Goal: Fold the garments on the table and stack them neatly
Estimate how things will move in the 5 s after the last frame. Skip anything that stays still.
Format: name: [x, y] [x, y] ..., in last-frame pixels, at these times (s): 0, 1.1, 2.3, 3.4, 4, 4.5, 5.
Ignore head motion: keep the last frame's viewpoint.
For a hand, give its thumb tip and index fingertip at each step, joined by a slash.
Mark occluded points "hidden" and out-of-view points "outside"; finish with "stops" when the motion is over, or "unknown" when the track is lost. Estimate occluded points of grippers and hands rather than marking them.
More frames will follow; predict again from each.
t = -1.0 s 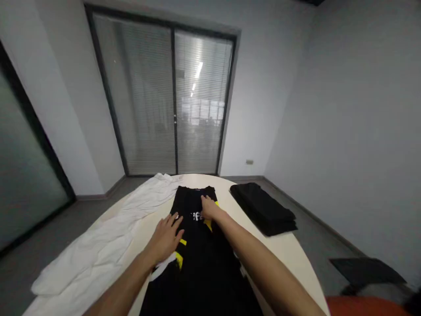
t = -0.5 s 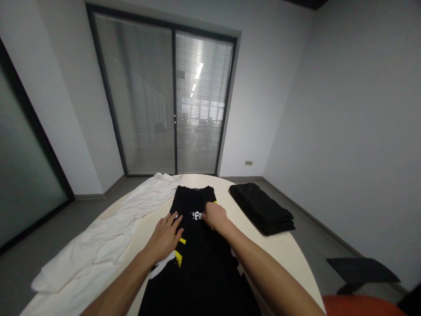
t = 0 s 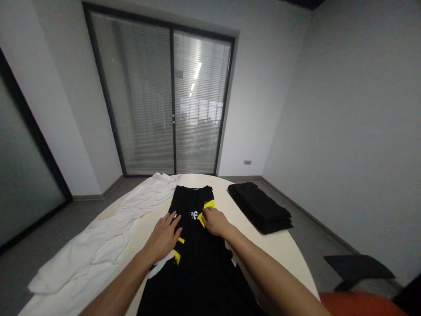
black T-shirt with white and yellow print: [195, 246] [203, 239] [208, 241] [207, 242] stops
left hand: [181, 228]/[181, 216] [188, 233]/[192, 223] [197, 246]/[204, 236] [201, 257]/[209, 245] [195, 249]/[205, 234] [193, 252]/[205, 244] [192, 255]/[203, 250]
right hand: [202, 217]/[203, 214] [217, 207]/[221, 205] [228, 264]/[222, 252] [221, 282]/[225, 272] [221, 296]/[219, 281] [223, 302]/[210, 295] [219, 311]/[204, 294]

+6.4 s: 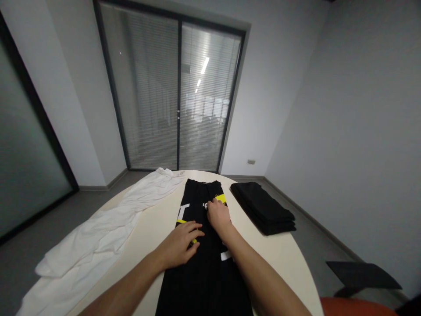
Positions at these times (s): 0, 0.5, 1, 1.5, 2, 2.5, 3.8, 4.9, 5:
left hand: [196, 243]/[205, 236] [208, 256]/[214, 257] [210, 257]/[212, 260] [210, 262]/[214, 265] [207, 262]/[218, 242] [196, 245]/[205, 248] [191, 248]/[201, 255] [201, 315]/[206, 300] outside/[208, 315]
right hand: [213, 207]/[210, 208] [211, 205]/[205, 204] [211, 205]/[209, 203] [210, 206]/[208, 202] [206, 212]/[206, 200] [206, 208]/[203, 204] [203, 207]/[199, 204] [208, 207]/[205, 206] [208, 207]/[205, 206]

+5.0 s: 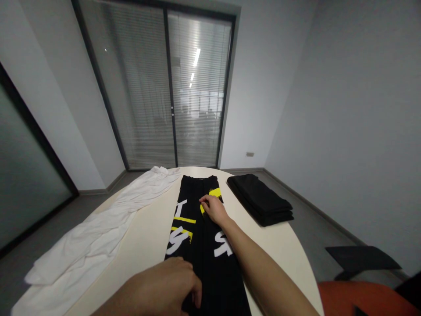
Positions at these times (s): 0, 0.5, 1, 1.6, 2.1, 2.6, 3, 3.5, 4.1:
left hand: outside/[200, 312] outside outside outside/[206, 240] [192, 239]/[192, 223] [173, 223]/[176, 221] [175, 214]/[179, 213] [181, 241]/[184, 241] [184, 243]/[185, 243]
right hand: [203, 203]/[199, 202] [203, 202]/[199, 200] [204, 202]/[200, 201] [196, 209]/[196, 198] [198, 207]/[203, 196] [223, 213]/[228, 214] [224, 205]/[226, 208] [213, 306]/[206, 287] outside

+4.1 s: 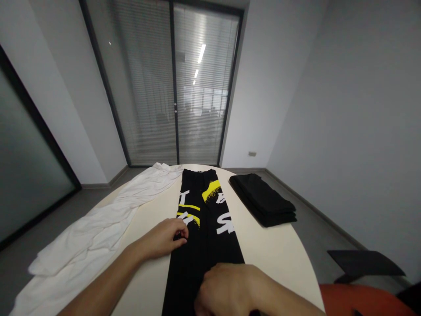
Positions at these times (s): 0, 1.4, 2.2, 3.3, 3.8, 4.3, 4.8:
black T-shirt with white and yellow print: [205, 231] [204, 218] [201, 225] [202, 243] [200, 234] [202, 250] [203, 249]
left hand: [185, 240]/[186, 240] [190, 228]/[193, 225] [188, 221]/[190, 219] [180, 242]/[185, 231] [180, 213]/[183, 203] [181, 236]/[186, 224] [180, 210]/[181, 198]
right hand: outside [219, 240]/[208, 230] [212, 224]/[207, 217] [231, 257]/[212, 230] [220, 212]/[217, 196] [227, 238]/[215, 221] [224, 205]/[222, 196]

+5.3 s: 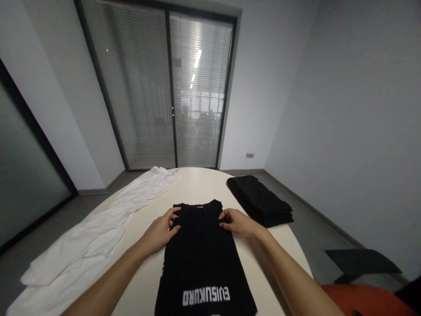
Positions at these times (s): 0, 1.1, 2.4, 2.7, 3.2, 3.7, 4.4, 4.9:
black T-shirt with white and yellow print: [202, 257] [202, 262] [204, 260] [204, 259] [205, 255] [205, 252] [203, 230] [203, 215]
left hand: [178, 226]/[181, 210] [178, 218]/[178, 208] [174, 211]/[173, 203] [173, 214]/[172, 205] [173, 209]/[171, 202] [174, 221]/[174, 214] [178, 220]/[179, 211] [178, 224]/[178, 215]
right hand: [222, 226]/[220, 221] [220, 215]/[219, 209] [223, 207]/[222, 208] [222, 208]/[223, 208] [223, 204]/[223, 204] [225, 219]/[228, 220] [226, 218]/[228, 222] [226, 214]/[230, 218]

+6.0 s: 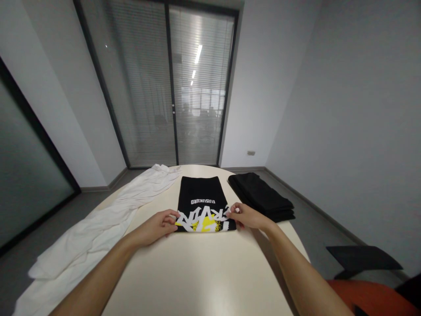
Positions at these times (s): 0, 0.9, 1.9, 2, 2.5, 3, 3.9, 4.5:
black T-shirt with white and yellow print: [203, 205] [203, 205] [205, 248] stops
left hand: [178, 228]/[181, 219] [183, 231]/[191, 224] [194, 242]/[199, 216] [194, 245]/[198, 218] [186, 220]/[186, 208] [182, 212]/[180, 204] [179, 207]/[174, 197] [179, 210]/[179, 199]
right hand: [225, 216]/[231, 214] [226, 221]/[228, 212] [198, 257]/[194, 238] [198, 257]/[193, 225] [214, 213]/[217, 204] [224, 207]/[227, 206] [222, 202]/[225, 200] [232, 217]/[228, 209]

